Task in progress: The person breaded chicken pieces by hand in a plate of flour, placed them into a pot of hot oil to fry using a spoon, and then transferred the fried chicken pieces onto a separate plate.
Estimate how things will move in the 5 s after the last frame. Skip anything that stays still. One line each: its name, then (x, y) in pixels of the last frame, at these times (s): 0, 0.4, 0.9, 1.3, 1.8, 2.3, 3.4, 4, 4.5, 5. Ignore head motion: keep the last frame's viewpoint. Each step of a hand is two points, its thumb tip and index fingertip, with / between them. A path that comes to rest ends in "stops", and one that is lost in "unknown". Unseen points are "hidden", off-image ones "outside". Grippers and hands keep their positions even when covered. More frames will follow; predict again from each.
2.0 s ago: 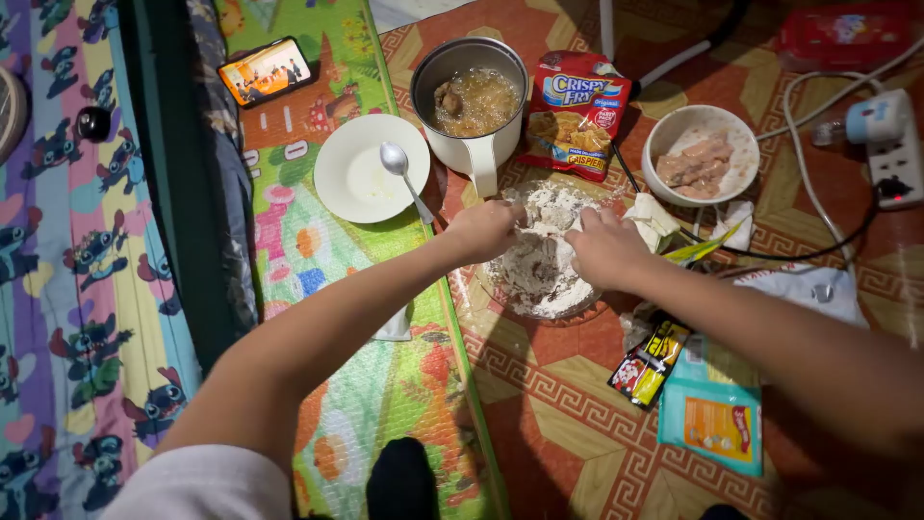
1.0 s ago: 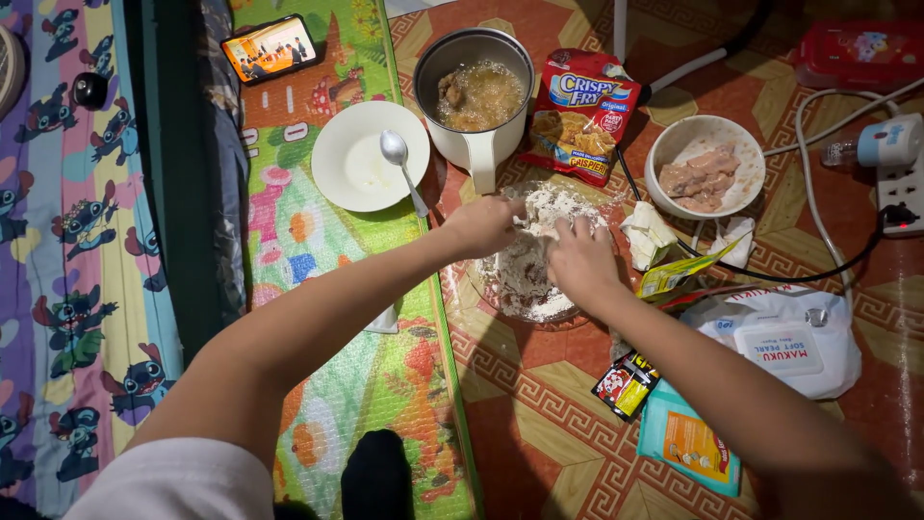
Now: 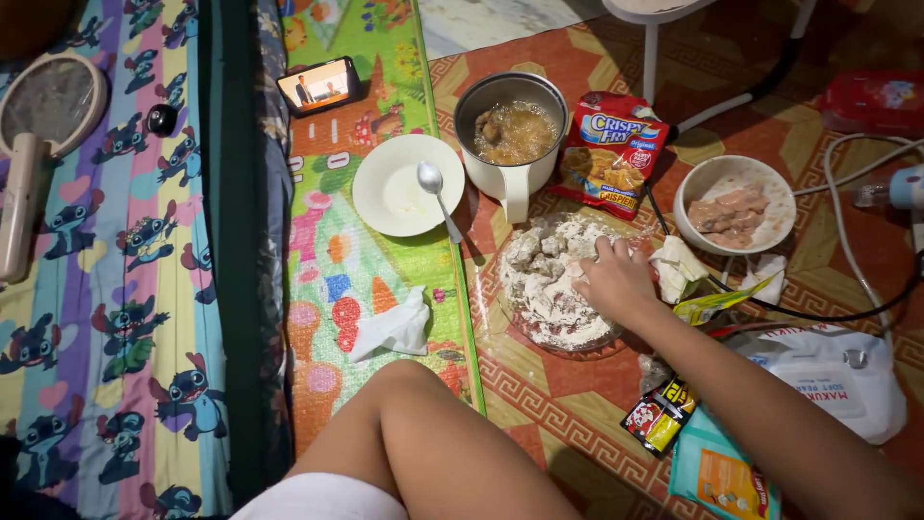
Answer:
left hand: (638, 340)/(629, 330) (651, 334)/(630, 329) (507, 225)/(496, 227) (614, 348)/(607, 336) (658, 397)/(661, 384) (688, 345)/(689, 337) (526, 257)/(528, 256) (517, 244)/(524, 240) (513, 242)/(514, 240) (520, 237)/(526, 230)
right hand: (576, 288)/(588, 271) (573, 293)/(580, 266) (574, 293)/(583, 270) (580, 299)/(581, 271) (577, 297)/(580, 270) (575, 302)/(582, 285) (583, 281)/(592, 275) (588, 268)/(591, 258) (571, 286)/(584, 257) (573, 293)/(591, 268)

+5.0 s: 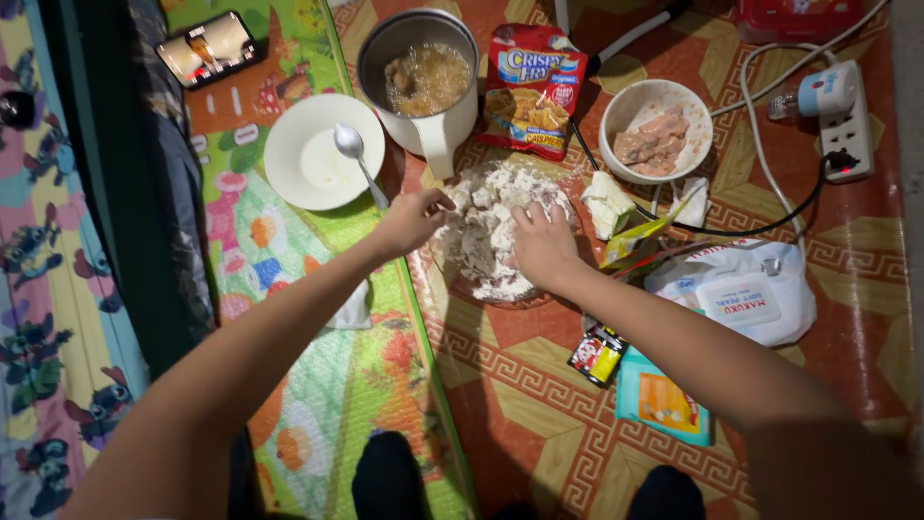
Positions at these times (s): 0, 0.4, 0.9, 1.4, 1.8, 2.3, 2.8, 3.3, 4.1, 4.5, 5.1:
left hand: (444, 213)/(450, 203) (442, 217)/(448, 209) (440, 216)/(444, 207) (440, 216)/(446, 206) (439, 220)/(444, 211) (426, 221)/(434, 216) (441, 220)/(445, 212) (437, 221)/(444, 214) (436, 220)/(444, 216) (445, 226)/(452, 220) (446, 228)/(453, 219)
right hand: (508, 262)/(524, 234) (502, 256)/(510, 220) (501, 249)/(512, 219) (499, 278)/(513, 246) (508, 255)/(525, 230) (512, 268)/(537, 252) (509, 238)/(536, 245) (524, 255)/(532, 233) (516, 246)/(534, 232) (513, 238)/(501, 217) (513, 248)/(498, 236)

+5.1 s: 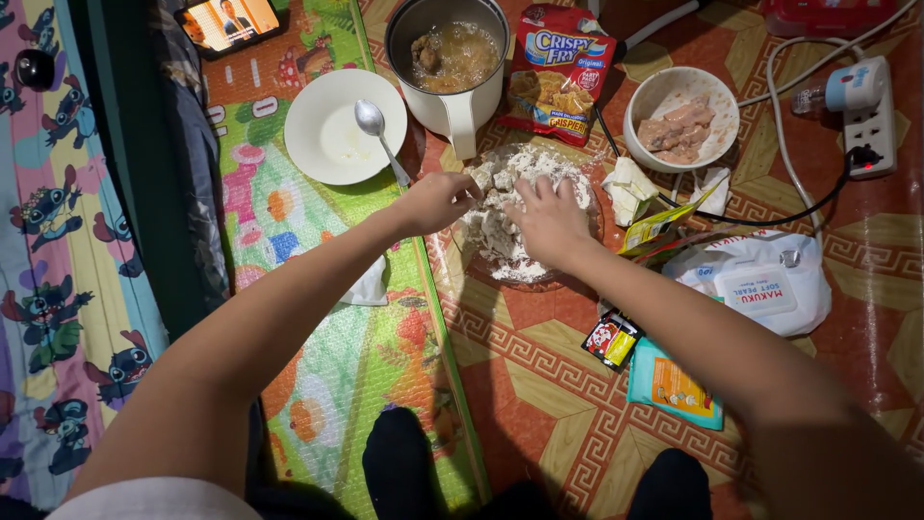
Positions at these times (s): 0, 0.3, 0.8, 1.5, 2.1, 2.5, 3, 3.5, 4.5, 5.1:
flour-coated chicken piece: (511, 211) (518, 221) (523, 219) (538, 208) (524, 210) (533, 201) (532, 213) stops
right hand: (536, 228)/(520, 216) (540, 234)/(529, 218) (540, 243)/(537, 206) (541, 210)/(554, 203) (542, 216)/(530, 204) (558, 212)/(535, 195) (544, 242)/(565, 222) (539, 210)/(546, 214) (529, 230)/(536, 199) (533, 242)/(554, 216)

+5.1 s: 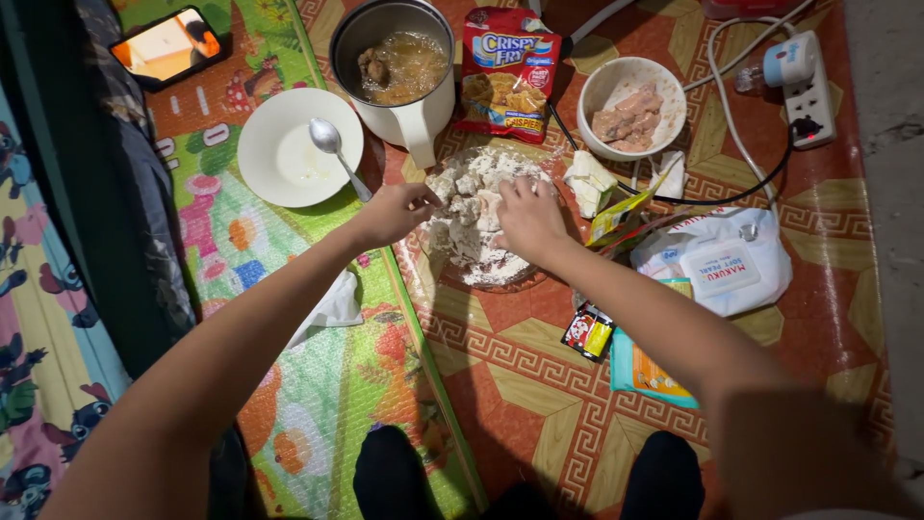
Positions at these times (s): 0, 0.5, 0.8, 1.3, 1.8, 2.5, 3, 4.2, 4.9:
right hand: (499, 245)/(517, 218) (510, 213)/(519, 202) (487, 238)/(493, 205) (497, 245)/(512, 230) (500, 212)/(515, 196) (514, 216)/(509, 205) (503, 230)/(511, 219) (500, 221)/(496, 200) (493, 226)/(500, 225)

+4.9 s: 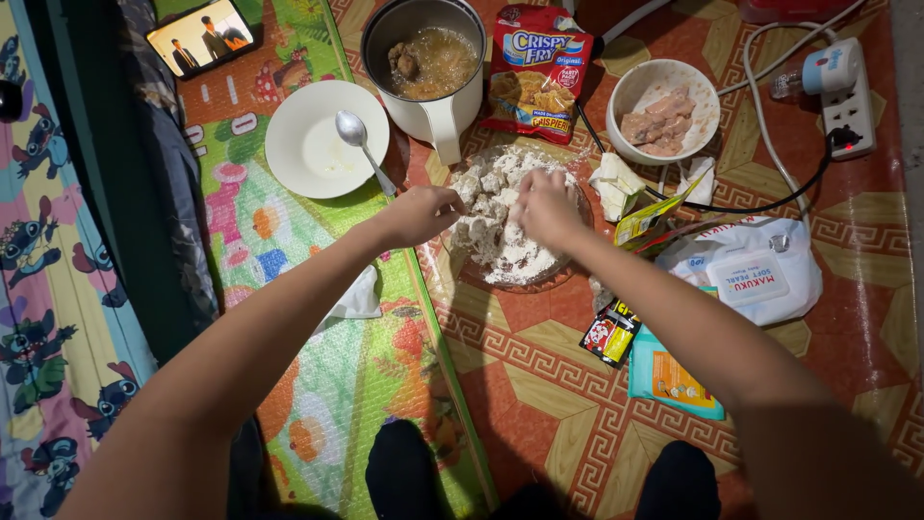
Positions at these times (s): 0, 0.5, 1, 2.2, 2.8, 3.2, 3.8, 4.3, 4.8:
flour-coated chicken piece: (514, 220) (519, 209) (526, 210) (526, 211) (512, 212) (506, 216) (516, 201) (517, 202) (535, 212)
right hand: (515, 226)/(522, 226) (533, 208)/(533, 201) (530, 211)/(528, 200) (539, 246)/(557, 224) (516, 225)/(513, 215) (505, 249)/(516, 222) (528, 226)/(551, 220) (517, 222)/(540, 215) (557, 241)/(561, 231)

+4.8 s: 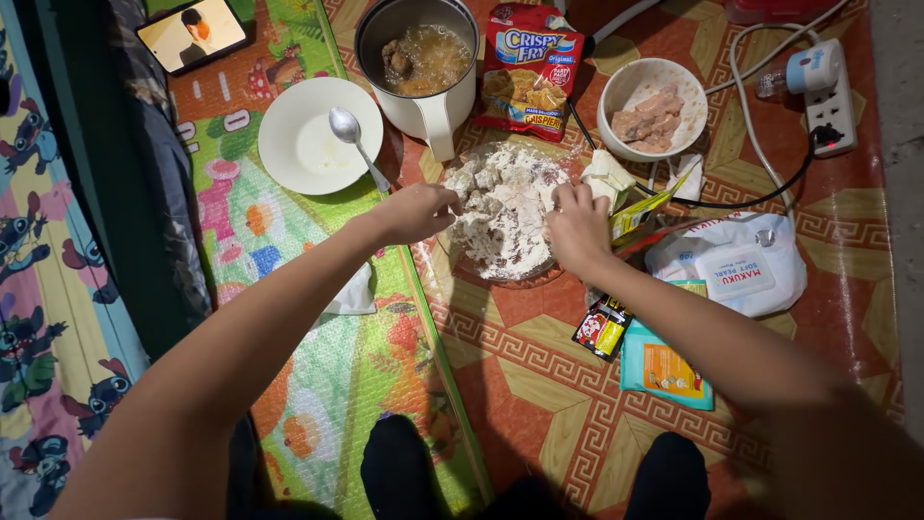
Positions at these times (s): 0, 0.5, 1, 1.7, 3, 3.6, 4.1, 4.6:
flour-coated chicken piece: (530, 211) (518, 211) (523, 209) (513, 204) (513, 211) stops
right hand: (552, 239)/(556, 229) (520, 237)/(537, 216) (511, 217)/(533, 221) (535, 223)/(528, 198) (522, 236)/(531, 228) (522, 226)/(533, 214) (522, 216)/(509, 201) (515, 240)/(512, 225)

